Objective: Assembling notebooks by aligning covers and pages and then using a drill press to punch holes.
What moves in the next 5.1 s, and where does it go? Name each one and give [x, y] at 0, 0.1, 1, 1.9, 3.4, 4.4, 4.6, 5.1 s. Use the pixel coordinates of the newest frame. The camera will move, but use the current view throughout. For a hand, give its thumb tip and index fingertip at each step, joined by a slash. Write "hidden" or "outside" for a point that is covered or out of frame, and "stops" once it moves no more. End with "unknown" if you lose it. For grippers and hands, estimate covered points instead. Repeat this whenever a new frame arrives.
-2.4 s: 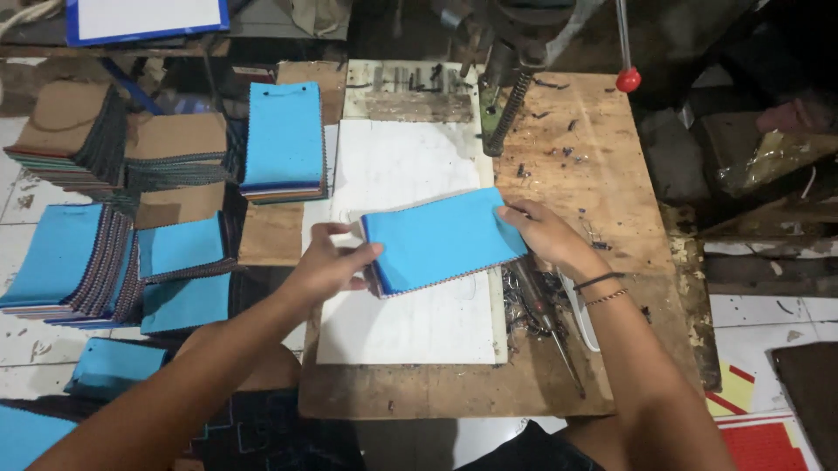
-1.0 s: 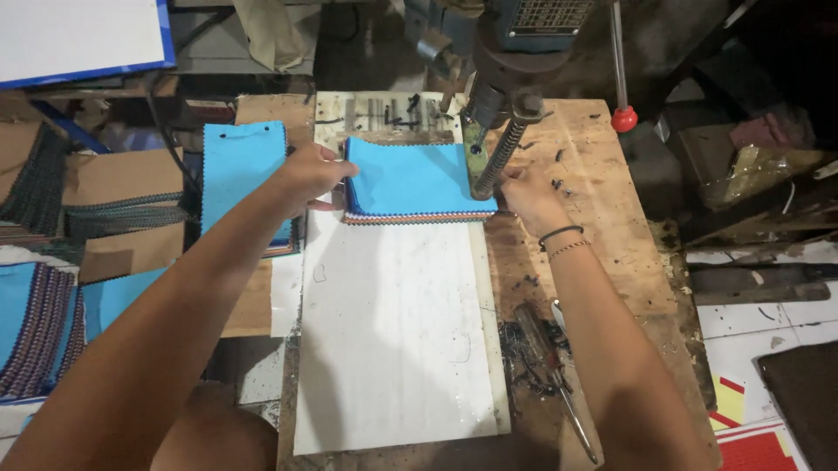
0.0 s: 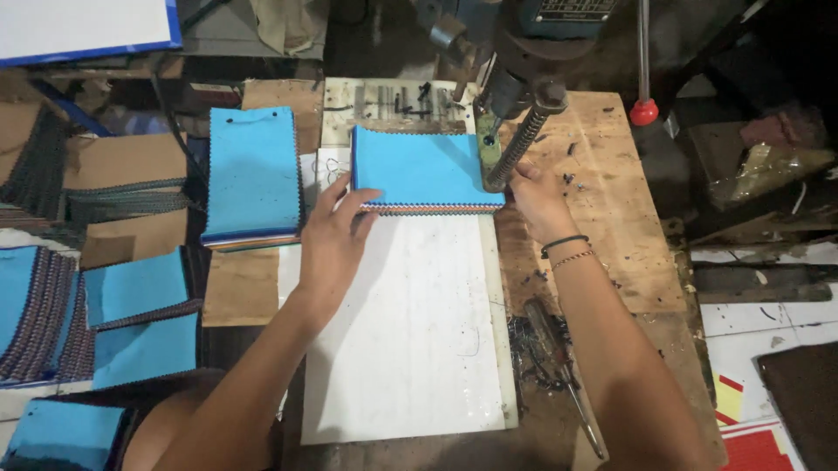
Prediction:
drill press feed lever with red knob: [644, 58] [644, 58] [644, 58] [644, 58] outside outside outside outside
left hand: [371, 218]/[375, 193] [369, 216]/[374, 193] [371, 216]/[377, 194] [425, 217]/[425, 187] [486, 211]/[472, 144] [489, 212]/[477, 148] [485, 206]/[477, 149] [489, 213]/[474, 147]
right hand: [503, 168]/[498, 167] [504, 168]/[499, 166] [505, 174]/[496, 149] [594, 178]/[588, 179] outside outside outside outside

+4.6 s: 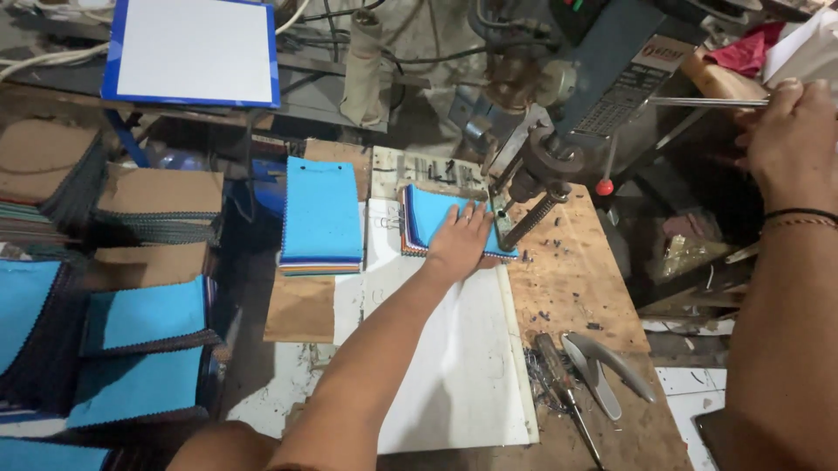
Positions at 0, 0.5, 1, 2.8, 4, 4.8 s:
left hand: [497, 257]/[491, 212] [501, 262]/[489, 211] [495, 257]/[488, 213] [493, 265]/[486, 214] [505, 259]/[491, 213] [451, 266]/[453, 212]
right hand: [795, 79]/[774, 97] [795, 79]/[777, 99] [790, 84]/[772, 92] [783, 105]/[748, 137] unknown

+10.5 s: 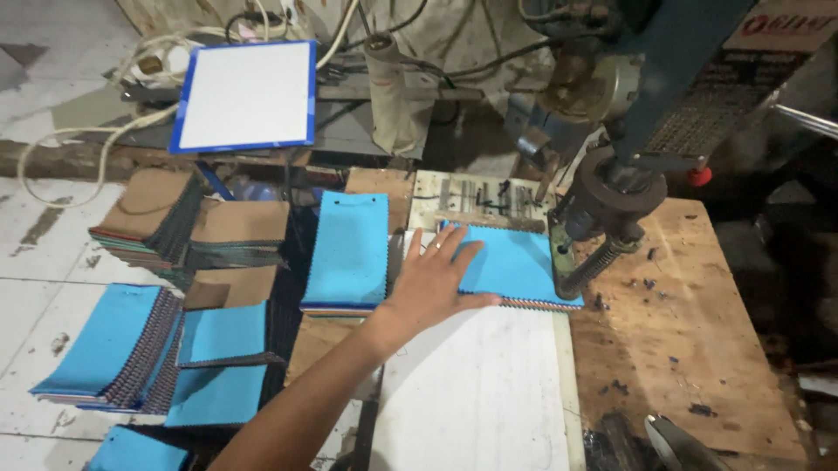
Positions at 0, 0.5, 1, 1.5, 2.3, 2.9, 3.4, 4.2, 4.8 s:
beige cloth-wrapped bottle: [390, 96] [390, 96] [393, 86] [482, 186] [518, 234] stops
left hand: [499, 302]/[479, 245] [464, 202]/[453, 171] [420, 111]/[370, 78] [456, 211]/[477, 166] [486, 241]/[504, 220] [486, 243]/[489, 227] [488, 240]/[494, 227] [491, 240]/[506, 221] [483, 243]/[503, 220]

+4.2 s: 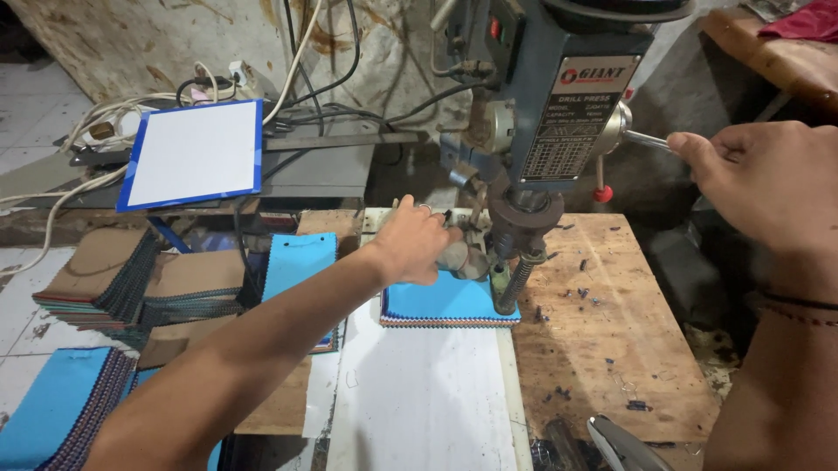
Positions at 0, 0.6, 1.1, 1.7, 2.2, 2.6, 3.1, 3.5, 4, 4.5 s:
drill press feed lever with red knob: [648, 140] [649, 140] [653, 141] [676, 148] [672, 142] [669, 137] [677, 143] [668, 141] stops
beige cloth-wrapped bottle: [454, 254] [453, 255] [402, 201] [310, 126] [314, 132] stops
left hand: [428, 261]/[441, 243] [421, 264]/[439, 242] [393, 233]/[402, 198] [337, 137]/[301, 115] [330, 172]/[296, 148] [439, 305]/[430, 263] [430, 336]/[407, 265] stops
right hand: [676, 132]/[724, 189] [679, 132]/[735, 188] [675, 130]/[705, 186] [701, 134]/[724, 180] unknown

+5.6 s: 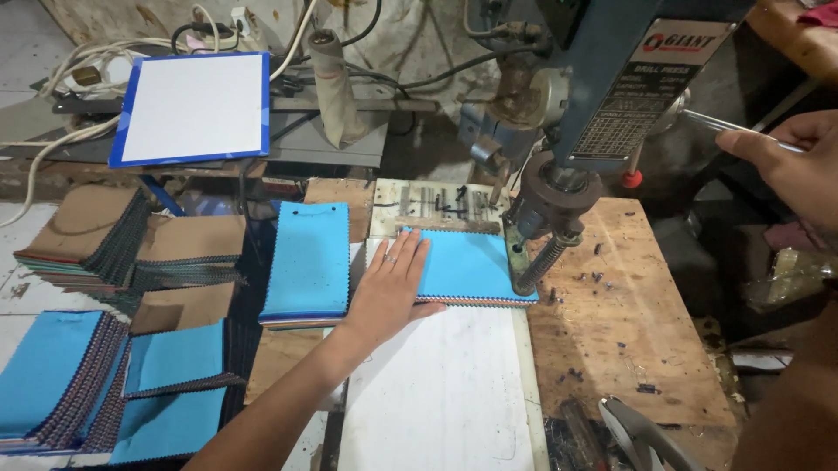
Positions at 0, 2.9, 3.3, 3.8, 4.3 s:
left hand: [446, 309]/[425, 241] [456, 323]/[448, 271] [435, 314]/[429, 264] [436, 297]/[421, 248] [432, 301]/[418, 246]
right hand: [721, 124]/[768, 172] [731, 129]/[770, 165] [724, 130]/[756, 172] [729, 132]/[763, 181] [726, 138]/[757, 188]

